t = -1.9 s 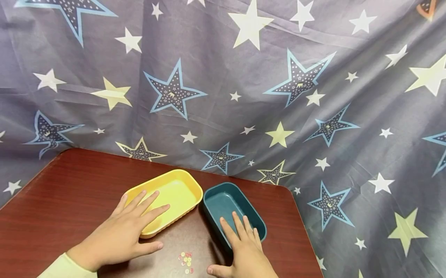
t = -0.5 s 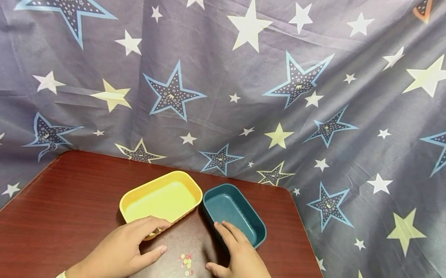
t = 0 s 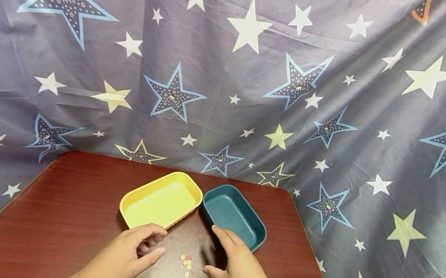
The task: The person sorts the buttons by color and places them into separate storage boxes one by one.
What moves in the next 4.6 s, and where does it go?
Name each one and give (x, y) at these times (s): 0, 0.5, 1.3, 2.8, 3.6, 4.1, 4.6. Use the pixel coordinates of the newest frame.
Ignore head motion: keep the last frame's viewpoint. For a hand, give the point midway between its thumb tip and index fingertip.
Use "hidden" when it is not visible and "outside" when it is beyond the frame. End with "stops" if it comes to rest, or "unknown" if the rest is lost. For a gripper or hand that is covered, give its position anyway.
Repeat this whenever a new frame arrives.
left hand: (163, 242) (156, 245) (143, 248) (141, 242) stops
right hand: (203, 244) (200, 247) (193, 255) (188, 266) (186, 269) stops

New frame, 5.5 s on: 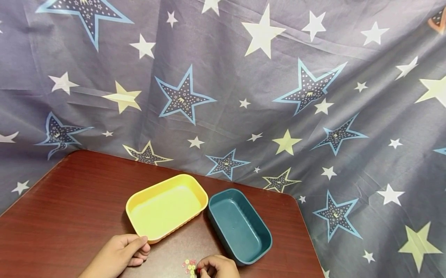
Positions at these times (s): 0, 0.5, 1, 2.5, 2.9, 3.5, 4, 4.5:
small red button: (199, 271) (202, 261) (205, 244) (199, 197) (192, 192) (187, 202) stops
right hand: (196, 268) (198, 259) (202, 243) (194, 195) (188, 192) (183, 191) (187, 189) (192, 191)

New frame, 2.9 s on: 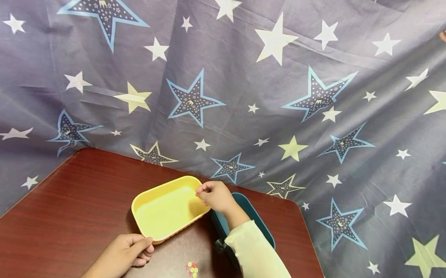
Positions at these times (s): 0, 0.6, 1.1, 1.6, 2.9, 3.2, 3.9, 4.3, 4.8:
small red button: (197, 194) (192, 203) stops
right hand: (194, 193) (189, 193) (193, 191) (199, 193) (201, 223) (199, 239) (198, 267) (196, 269) (195, 270)

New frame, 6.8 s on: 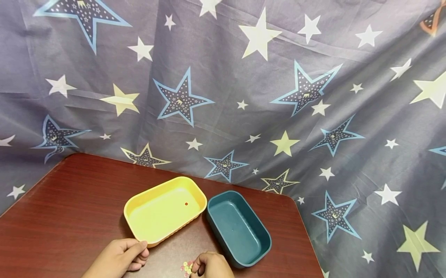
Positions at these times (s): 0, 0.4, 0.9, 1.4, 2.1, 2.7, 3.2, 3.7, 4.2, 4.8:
small yellow button: hidden hidden hidden (192, 271) (193, 266) (199, 257) (204, 250) (210, 241) (218, 230) (224, 217)
right hand: (191, 272) (190, 274) (192, 272) (192, 268) (191, 266) (195, 256) (200, 249) (207, 240) (214, 228) (221, 216)

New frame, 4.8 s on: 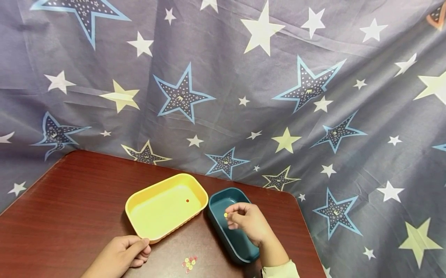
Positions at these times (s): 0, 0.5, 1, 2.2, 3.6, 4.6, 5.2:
right hand: (222, 213) (225, 207) (225, 209) (226, 209) (203, 238) (186, 266) (185, 266)

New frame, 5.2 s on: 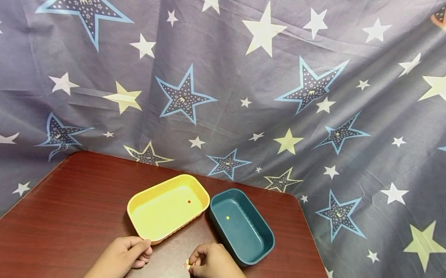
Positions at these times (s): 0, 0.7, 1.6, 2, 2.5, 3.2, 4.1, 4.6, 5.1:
small yellow button: hidden hidden hidden hidden hidden hidden (200, 251) (208, 241) (219, 227)
right hand: (187, 267) (190, 266) (192, 265) (192, 266) (192, 266) (191, 265) (198, 249) (205, 238) (216, 224)

